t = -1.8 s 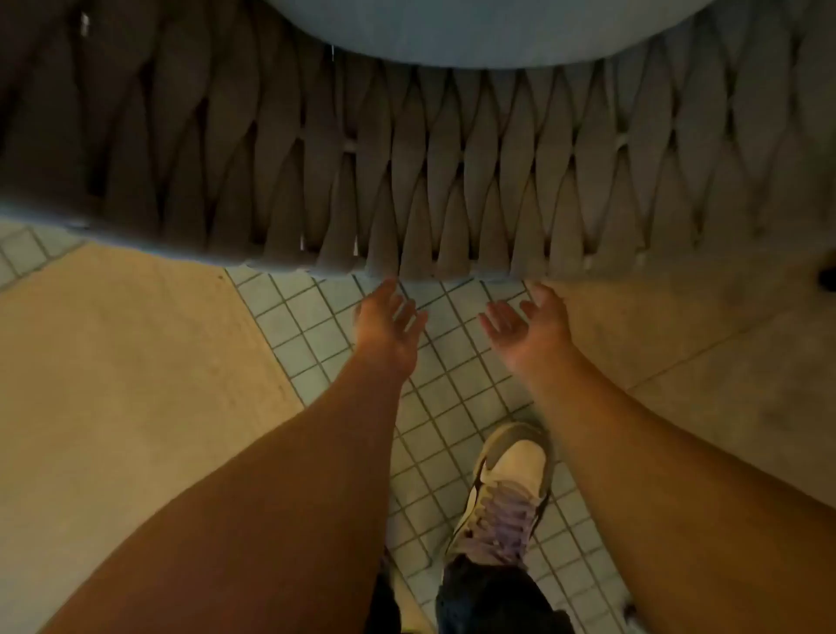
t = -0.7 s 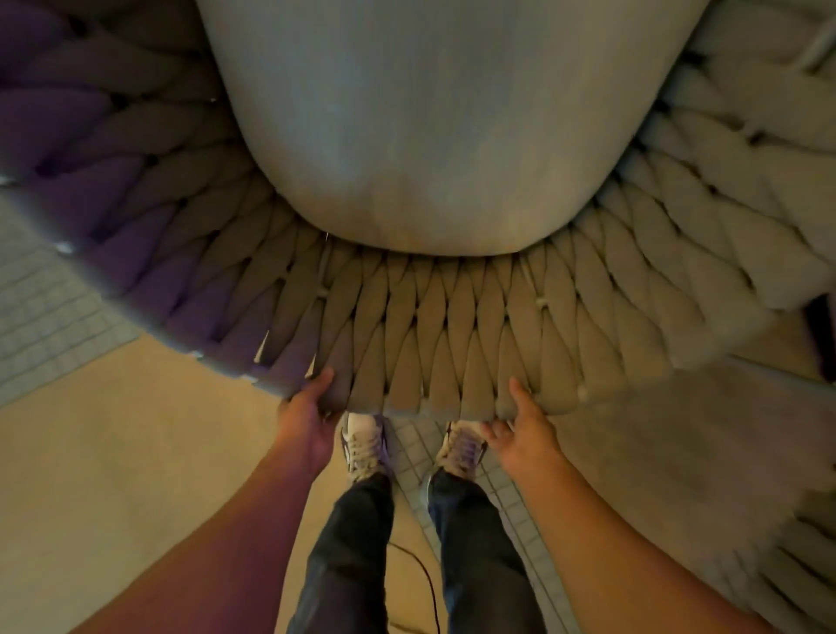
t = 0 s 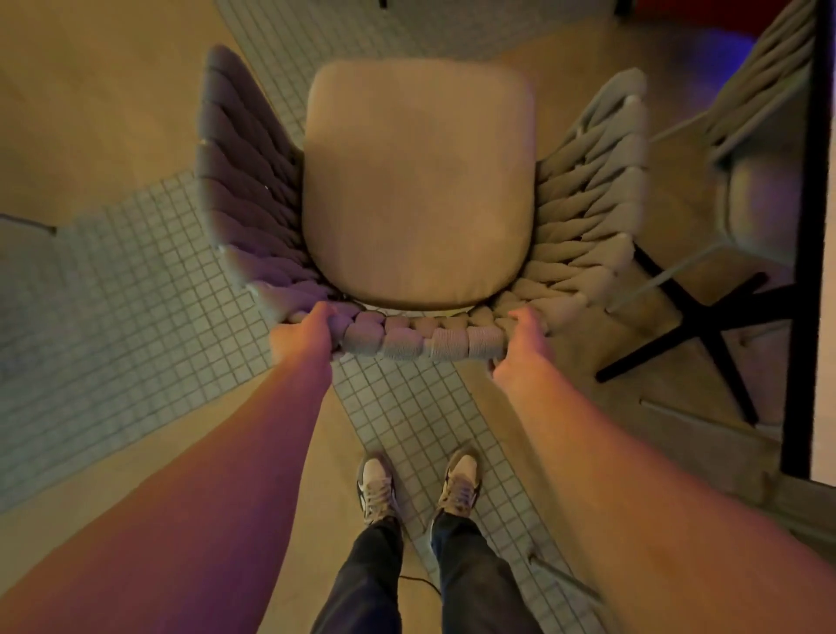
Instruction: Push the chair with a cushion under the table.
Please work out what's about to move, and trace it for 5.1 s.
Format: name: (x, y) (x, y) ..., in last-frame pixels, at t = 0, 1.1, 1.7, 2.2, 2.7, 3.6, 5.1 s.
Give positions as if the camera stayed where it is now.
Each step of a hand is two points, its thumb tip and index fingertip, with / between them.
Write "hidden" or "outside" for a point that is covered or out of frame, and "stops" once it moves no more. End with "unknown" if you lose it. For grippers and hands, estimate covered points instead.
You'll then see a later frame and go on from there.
woven gray chair with cushion: (421, 222) (409, 196) (413, 155) (460, 150) (512, 151) (584, 131) (584, 93)
left hand: (331, 305)/(325, 314) (244, 161)/(202, 131) (274, 98)/(253, 59) (375, 39)/(377, 10) (473, 27)/outside (603, 11)/outside outside
right hand: (505, 312)/(507, 329) (588, 181)/(637, 124) (592, 238)/(650, 196) (579, 310)/(654, 295) (549, 336)/(620, 351) (534, 301)/(586, 338) (542, 280)/(601, 310)

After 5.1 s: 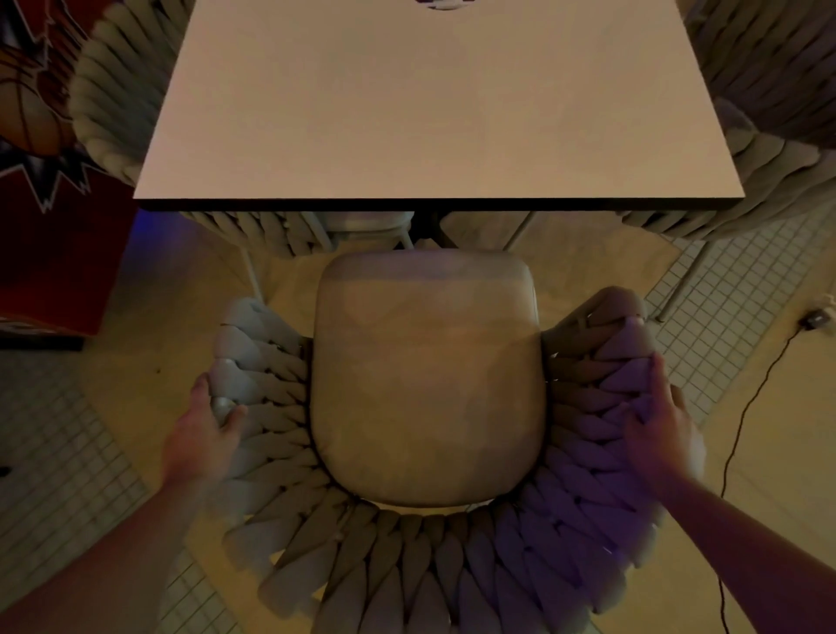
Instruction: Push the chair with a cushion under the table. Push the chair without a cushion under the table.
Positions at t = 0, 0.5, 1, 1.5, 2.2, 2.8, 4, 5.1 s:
woven gray chair with cushion: (428, 418) (426, 416) (427, 410) (427, 409) outside stops
woven gray chair with bare slatted seat: (773, 137) (773, 137) (773, 137) (773, 137) (773, 137) (773, 137) (773, 137) (780, 91)
left hand: (243, 406)/(203, 376) (243, 397)/(205, 368) (246, 385)/(209, 355) (247, 386)/(207, 356) (580, 366)/(549, 339) outside outside (802, 158)/(769, 171)
right hand: (624, 409)/(655, 354) (624, 409)/(656, 354) (625, 401)/(657, 346) (623, 399)/(658, 345) (768, 424)/(762, 415) outside outside outside

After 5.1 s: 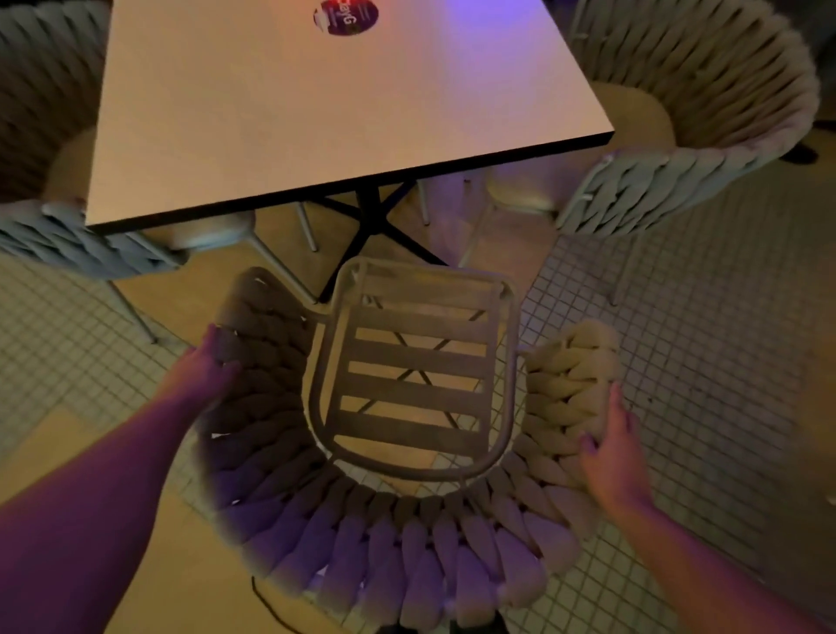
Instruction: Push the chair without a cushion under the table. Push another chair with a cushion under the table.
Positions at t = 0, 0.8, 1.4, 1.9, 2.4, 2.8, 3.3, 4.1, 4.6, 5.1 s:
woven gray chair with bare slatted seat: (411, 412) (410, 403) (407, 382) (411, 381) (412, 381) (410, 381) (358, 340) stops
woven gray chair with cushion: (653, 137) (653, 137) (653, 137) (653, 137) (653, 137) (653, 137) (653, 137) (653, 137) (653, 137) (651, 117)
left hand: (233, 367)/(210, 328) (224, 410)/(187, 367) unknown
right hand: (585, 430)/(620, 380) (578, 366)/(596, 314) (562, 319)/(572, 264) (564, 312)/(574, 258) (564, 315)/(574, 259) (559, 305)/(583, 269) (682, 394)/(682, 384) outside outside outside

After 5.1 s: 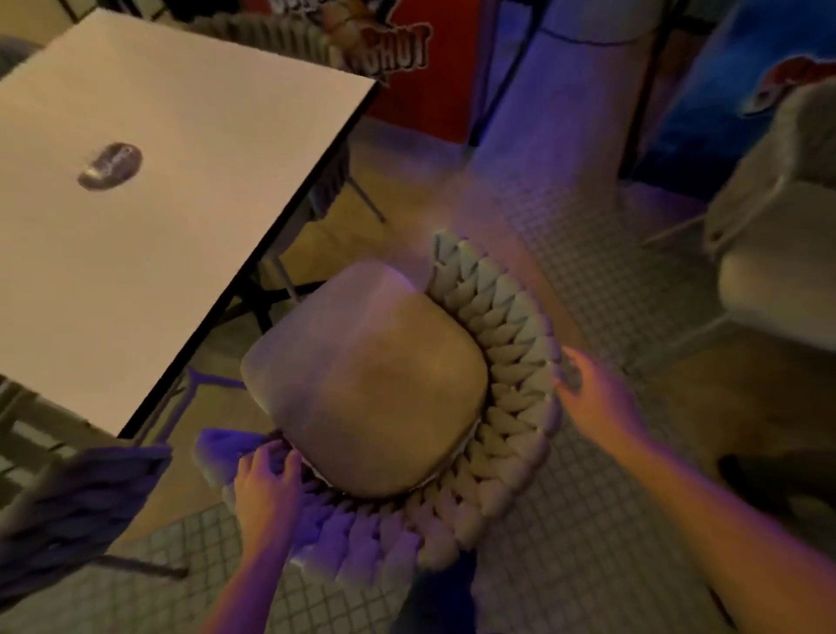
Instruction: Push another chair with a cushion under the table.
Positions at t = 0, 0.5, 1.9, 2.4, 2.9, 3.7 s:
woven gray chair with cushion: (392, 405) (401, 397) (411, 332) (411, 324) (413, 324) (407, 328)
left hand: (296, 453)/(283, 447) (247, 462)/(204, 460) (299, 401)/(249, 416) (302, 391)/(252, 407) stops
right hand: (552, 380)/(559, 351) (494, 284)/(484, 244) (463, 203)/(437, 166) (459, 196)/(432, 159) (454, 195)/(433, 160) (450, 205)/(450, 168)

